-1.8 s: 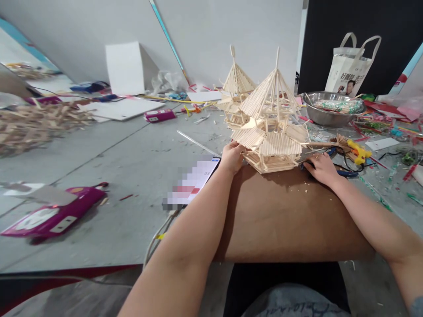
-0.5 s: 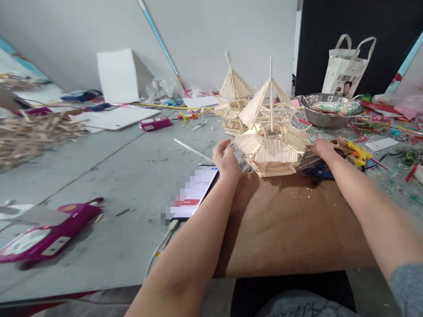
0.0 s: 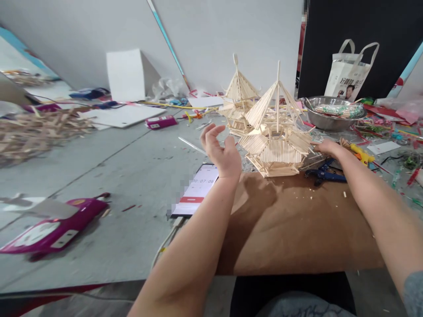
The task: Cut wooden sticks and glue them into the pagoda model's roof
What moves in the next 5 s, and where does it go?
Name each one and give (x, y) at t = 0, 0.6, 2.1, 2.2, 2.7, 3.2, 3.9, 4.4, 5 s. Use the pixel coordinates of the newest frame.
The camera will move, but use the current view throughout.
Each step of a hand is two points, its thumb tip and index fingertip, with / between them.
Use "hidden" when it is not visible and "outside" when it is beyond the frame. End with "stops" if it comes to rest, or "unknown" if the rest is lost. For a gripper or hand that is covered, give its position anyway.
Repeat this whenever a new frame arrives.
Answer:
wooden stick: (316, 145) (332, 130) (283, 137) (283, 137) (283, 136) (282, 130) stops
left hand: (228, 140)/(224, 129) (261, 140)/(262, 128) (285, 152)/(284, 159) (286, 153)/(284, 160) (285, 151)/(283, 159) (285, 151)/(283, 159) (281, 151)/(280, 158) (281, 151)/(280, 158) (281, 139)/(283, 143)
right hand: (315, 149)/(317, 152) (348, 152)/(349, 155) (293, 190)/(293, 192) (294, 189)/(294, 192) (309, 111)/(310, 112) (281, 103)/(288, 100) stops

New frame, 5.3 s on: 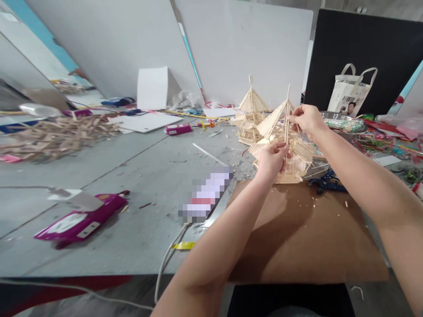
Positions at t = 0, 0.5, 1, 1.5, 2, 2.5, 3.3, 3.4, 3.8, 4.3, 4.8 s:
wooden stick: (288, 138) (287, 138) (287, 138) (287, 138) (290, 136) (321, 171) (310, 169) (307, 167) (310, 156) (316, 164) (311, 155)
blue cutting pliers: (327, 183) (327, 183) (327, 183) (327, 183) (327, 183) (330, 180) (341, 171) (345, 167) (357, 162) (344, 169) (329, 176)
left hand: (291, 144)/(290, 148) (291, 145)/(289, 148) (289, 145)/(289, 149) (289, 143)/(289, 147) (292, 146)/(290, 151) (311, 183)/(307, 187) (300, 179)/(298, 183) (299, 177)/(297, 180) (303, 170)/(300, 174) (308, 178)/(305, 183) (303, 172)/(299, 175)

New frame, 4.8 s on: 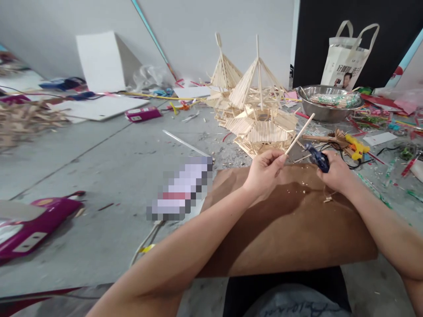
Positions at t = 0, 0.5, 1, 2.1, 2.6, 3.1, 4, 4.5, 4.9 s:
wooden stick: (298, 137) (313, 150) (314, 152) (314, 152) (315, 151) (318, 154) (320, 157) (321, 158) (317, 154)
blue cutting pliers: (320, 159) (310, 168) (308, 170) stops
left hand: (289, 157)/(284, 161) (300, 167)/(293, 174) (301, 169)/(295, 173) (302, 171)/(294, 174) (302, 171)/(294, 175) (300, 172)/(291, 183) (297, 175)/(303, 181) (300, 176)/(302, 184) (298, 173)/(302, 179)
right hand: (320, 169)/(319, 157) (313, 180)/(309, 166) (311, 182)/(308, 172) (310, 183)/(310, 174) (310, 182)/(313, 175) (312, 183)/(310, 174) stops

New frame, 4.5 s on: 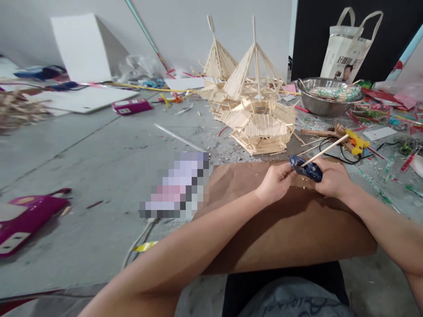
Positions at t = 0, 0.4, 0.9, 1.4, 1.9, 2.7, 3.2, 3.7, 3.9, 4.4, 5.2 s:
right hand: (311, 180)/(308, 168) (310, 178)/(308, 166) (309, 180)/(308, 170) (309, 177)/(308, 167) (310, 179)/(308, 169) (309, 178)/(308, 169) (309, 177)/(309, 168) (309, 179)/(307, 169) (309, 179)/(309, 170) (309, 177)/(307, 167) (313, 174)/(306, 158)

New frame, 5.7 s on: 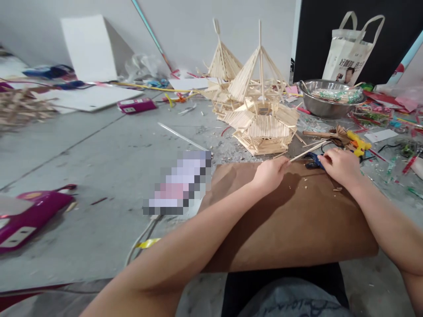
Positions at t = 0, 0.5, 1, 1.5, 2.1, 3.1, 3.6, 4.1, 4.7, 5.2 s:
wooden stick: (306, 153) (299, 169) (299, 172) (300, 173) (295, 172) (300, 172) (285, 163) (287, 165) (291, 167) (291, 166)
blue cutting pliers: (317, 161) (326, 161) stops
wooden stick: hidden hidden hidden hidden hidden hidden hidden (308, 133) (310, 147) (301, 145)
left hand: (288, 163)/(288, 171) (296, 172)/(293, 178) (295, 175)/(292, 179) (296, 178)/(291, 185) (294, 175)/(293, 176) (295, 175)/(289, 174) (287, 163)/(286, 164) (289, 166)/(290, 165) (291, 168)/(293, 169) (293, 169)/(295, 169)
right hand: (317, 160)/(323, 160) (303, 171)/(303, 171) (303, 173)/(305, 176) (306, 175)/(305, 176) (302, 175)/(297, 167) (304, 172)/(304, 172) (316, 141)/(312, 142) (313, 139)/(308, 137) (305, 156)/(304, 157) (294, 166)/(291, 166)

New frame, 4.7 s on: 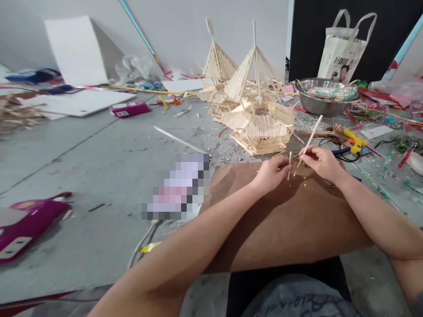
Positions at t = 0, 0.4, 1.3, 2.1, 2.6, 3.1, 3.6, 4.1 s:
wooden stick: (308, 145) (298, 144) (295, 143) (295, 144) (295, 144) (295, 144) (298, 145) (297, 149)
right hand: (303, 154)/(302, 155) (293, 165)/(289, 165) (293, 167)/(286, 165) (293, 166)/(288, 168) (293, 166)/(288, 167) (293, 166)/(288, 167) (292, 163)/(293, 163) (292, 162)/(293, 164)

